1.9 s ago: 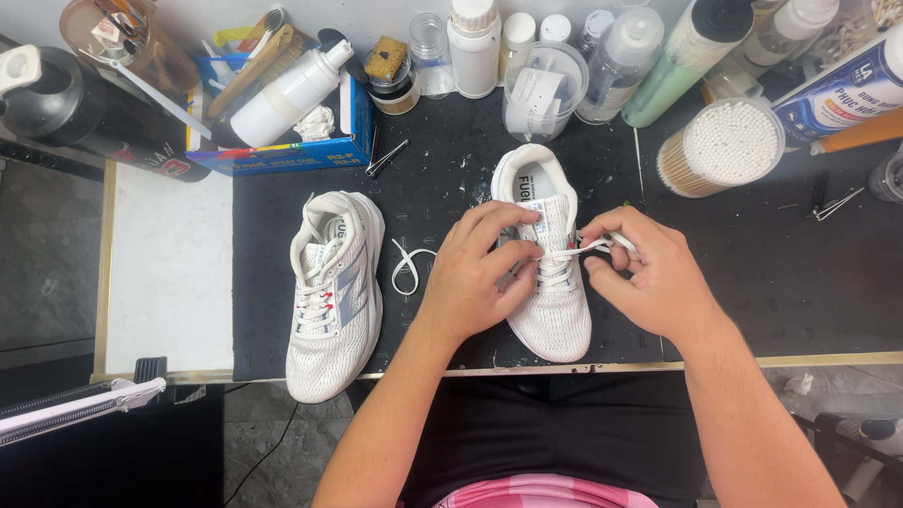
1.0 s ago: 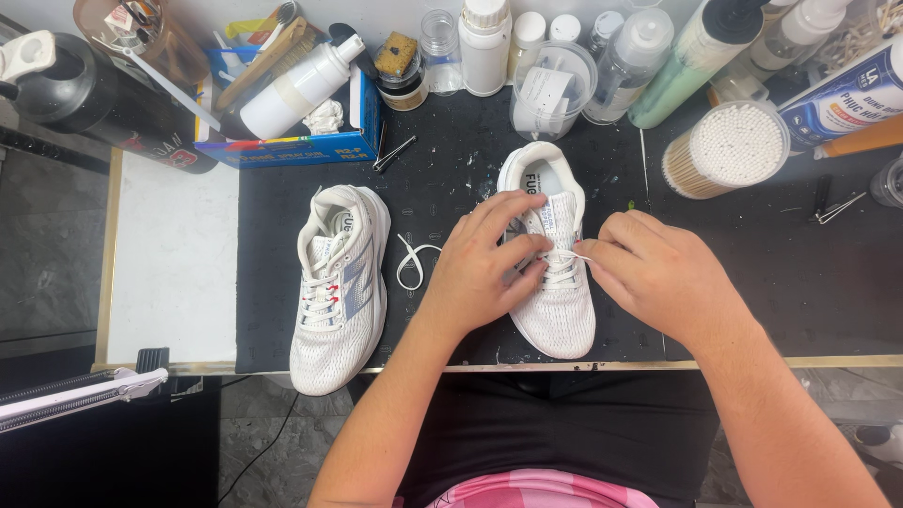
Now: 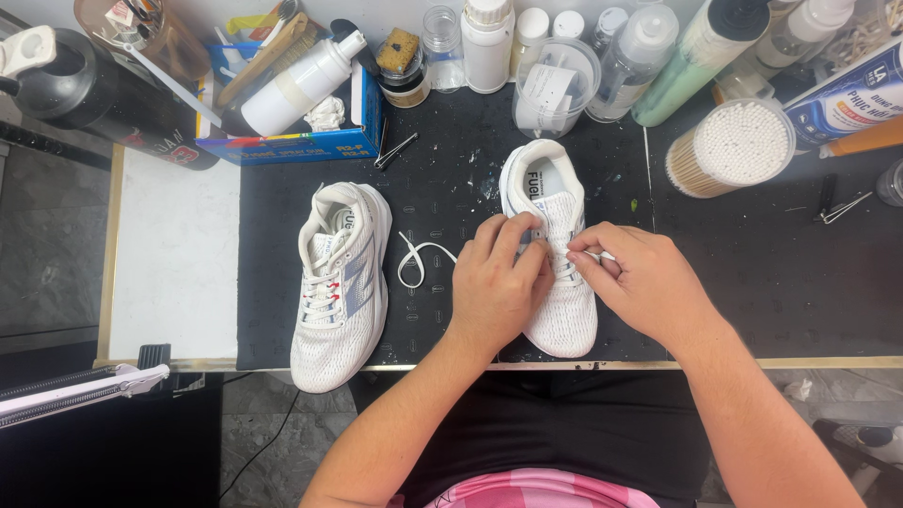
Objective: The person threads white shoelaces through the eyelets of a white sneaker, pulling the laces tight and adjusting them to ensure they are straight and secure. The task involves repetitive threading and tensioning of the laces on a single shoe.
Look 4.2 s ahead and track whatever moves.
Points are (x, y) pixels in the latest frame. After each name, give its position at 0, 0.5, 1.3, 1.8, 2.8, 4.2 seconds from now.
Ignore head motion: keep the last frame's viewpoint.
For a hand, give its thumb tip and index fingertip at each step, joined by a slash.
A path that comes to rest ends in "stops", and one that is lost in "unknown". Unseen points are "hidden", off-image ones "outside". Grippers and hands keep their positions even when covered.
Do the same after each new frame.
left hand: (543, 261)/(539, 249) (544, 229)/(540, 185) (543, 218)/(536, 205) (549, 263)/(548, 250) (555, 261)/(549, 254) (537, 229)/(532, 208)
right hand: (573, 261)/(577, 248) (573, 267)/(576, 253) (582, 258)/(582, 245) (578, 259)/(580, 245) (600, 266)/(576, 248) (621, 244)/(627, 255)

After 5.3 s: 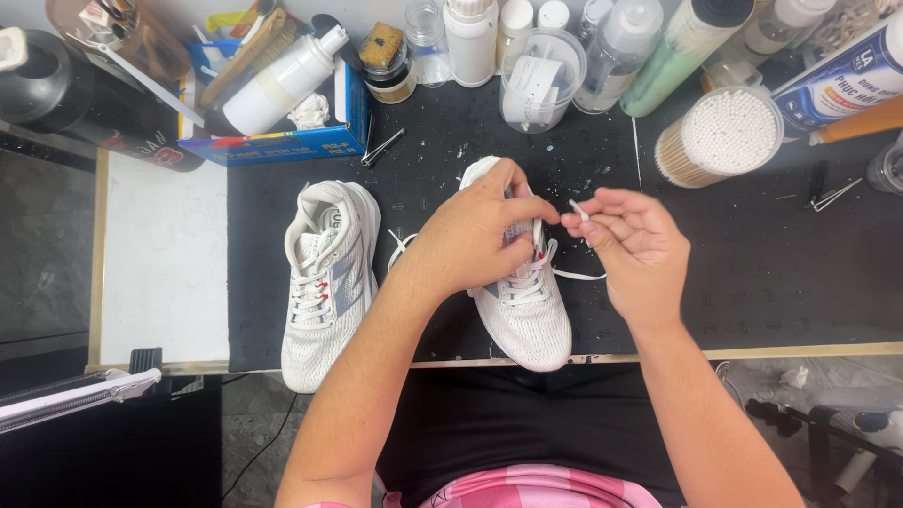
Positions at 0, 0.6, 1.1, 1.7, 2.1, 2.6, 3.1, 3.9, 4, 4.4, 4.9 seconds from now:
white sneaker: (519, 268) (521, 266) (521, 265) (522, 264) (522, 263) (522, 264) (521, 269) (512, 262) (520, 256) stops
white shoelace: (536, 272) (533, 271) (535, 270) (539, 267) (540, 266) (538, 269) (540, 275) (522, 265) (529, 258) (529, 249) (527, 244)
left hand: (524, 242)/(551, 219) (531, 256)/(533, 238) (534, 254)/(534, 236) (532, 258)/(532, 236) (534, 260)/(531, 238) (537, 260)/(530, 237) (538, 270)/(538, 252) (453, 130)/(461, 128) (415, 109)/(428, 109) (255, 105)/(257, 113) (19, 161)/(42, 160)
right hand: (587, 225)/(599, 194) (571, 261)/(568, 251) (559, 261)/(552, 254) (557, 260)/(559, 252) (554, 260)/(553, 252) (549, 260)/(548, 254) (545, 268)/(546, 262) (526, 314)/(592, 241) (546, 302)/(621, 231) (556, 296)/(610, 222) (555, 291)/(597, 228)

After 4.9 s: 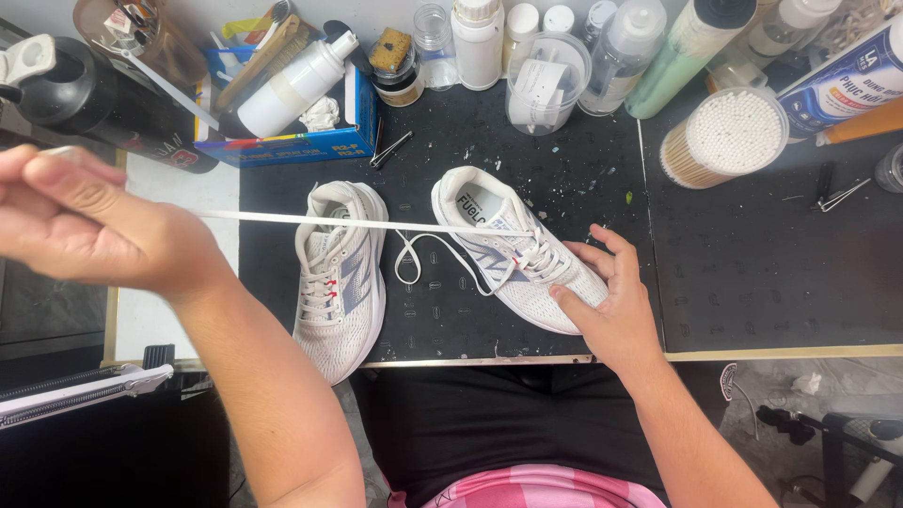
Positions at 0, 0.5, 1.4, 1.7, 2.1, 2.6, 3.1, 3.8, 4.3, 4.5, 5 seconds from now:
white shoelace: (525, 244) (527, 254) (527, 258) (532, 259) (529, 261) (530, 265) (536, 256) (532, 268) (536, 261) stops
left hand: (39, 165)/(59, 164) (473, 233)/(458, 199) (523, 234)/(513, 218) (520, 235)/(512, 226) (503, 201)/(498, 209) (514, 186)/(503, 186) (553, 178)/(542, 172) (554, 202)/(551, 185) (564, 208)/(550, 201) (564, 209)/(551, 205) (539, 212)/(530, 199)
right hand: (555, 291)/(596, 229) (549, 260)/(568, 224) (529, 250)/(549, 241) (547, 244)/(550, 245) (553, 241)/(549, 255) (542, 247)/(546, 241) (513, 301)/(505, 264) (544, 305)/(547, 292) (733, 209)/(765, 218) (756, 175)/(795, 184) (744, 172)/(773, 177)

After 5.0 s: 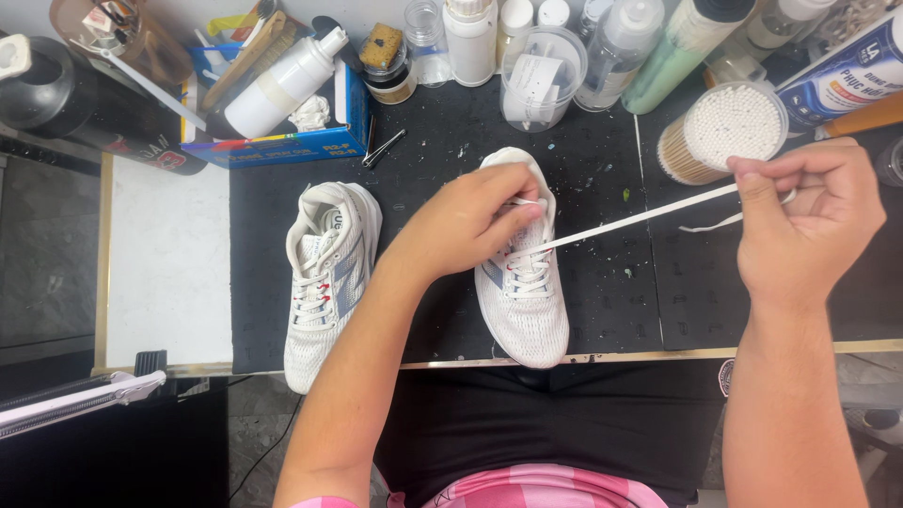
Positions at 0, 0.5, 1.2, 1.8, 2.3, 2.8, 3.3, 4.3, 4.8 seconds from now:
white shoelace: (536, 255) (532, 260) (524, 268) (517, 265) (521, 266) (519, 267) (522, 272) (522, 264) (540, 255)
left hand: (536, 211)/(527, 198) (433, 254)/(426, 243) (448, 235)/(459, 226) (500, 260)/(492, 250) (510, 266)/(504, 261) (504, 266)/(499, 258) (506, 270)/(504, 251) (510, 259)/(506, 233) (520, 245)/(514, 229)
right hand: (745, 169)/(774, 174) (743, 179)/(748, 184) (530, 252)/(532, 244) (531, 256)/(523, 246) (528, 256)/(520, 248) (525, 259)/(517, 243) (527, 264)/(520, 246) (524, 253)/(523, 248) (746, 156)/(734, 164)

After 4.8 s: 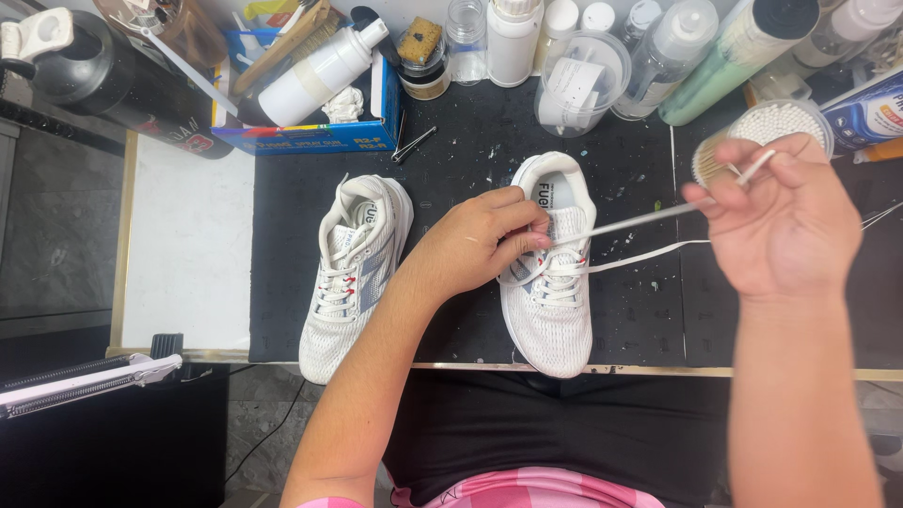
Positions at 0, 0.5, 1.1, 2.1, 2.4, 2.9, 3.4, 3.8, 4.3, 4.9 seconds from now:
white sneaker: (547, 265) (553, 266) (552, 265) (563, 283) (563, 268) (562, 263) stops
white shoelace: (562, 257) (566, 264) (571, 273) (575, 277) (581, 250) (581, 251) (578, 249) (566, 253) (576, 262) (570, 260)
left hand: (546, 244)/(540, 229) (552, 245)/(544, 232) (587, 225)/(570, 219) (594, 243)/(568, 240) (570, 223)/(565, 192) (577, 190)/(584, 142) (451, 150)/(464, 141) (421, 191)/(404, 181) (564, 243)/(563, 229) (571, 244)/(568, 224)

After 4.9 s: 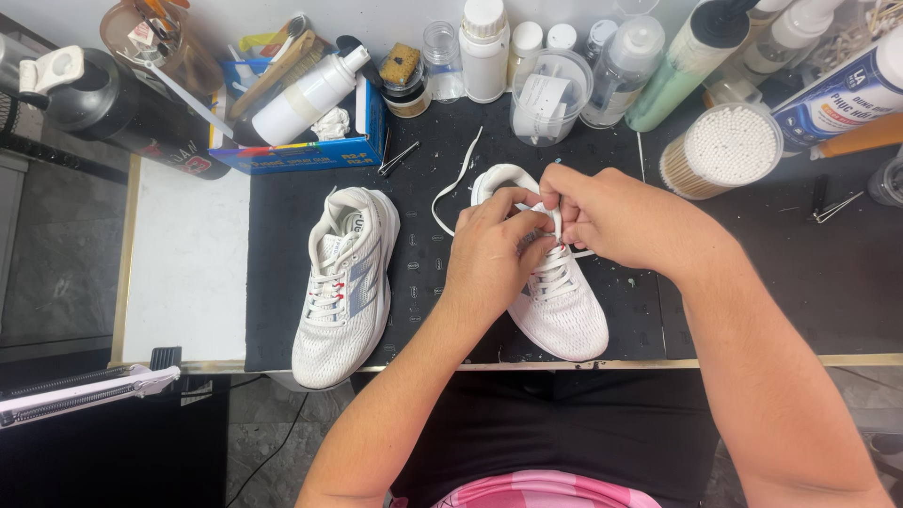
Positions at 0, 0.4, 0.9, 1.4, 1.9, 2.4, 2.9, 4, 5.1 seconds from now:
left hand: (552, 248)/(547, 228) (549, 242)/(544, 230) (361, 180)/(374, 176) (164, 173)/(192, 178) (291, 158)/(279, 152) (548, 248)/(547, 233) (552, 249)/(548, 235) (542, 210)/(535, 223) (547, 230)/(555, 200)
right hand: (557, 233)/(554, 209) (562, 227)/(536, 211) (556, 216)/(553, 225) (554, 214)/(555, 224) (558, 219)/(550, 213) (566, 240)/(575, 247) (564, 238)/(563, 247) (556, 244)/(558, 240) (528, 312)/(573, 229)

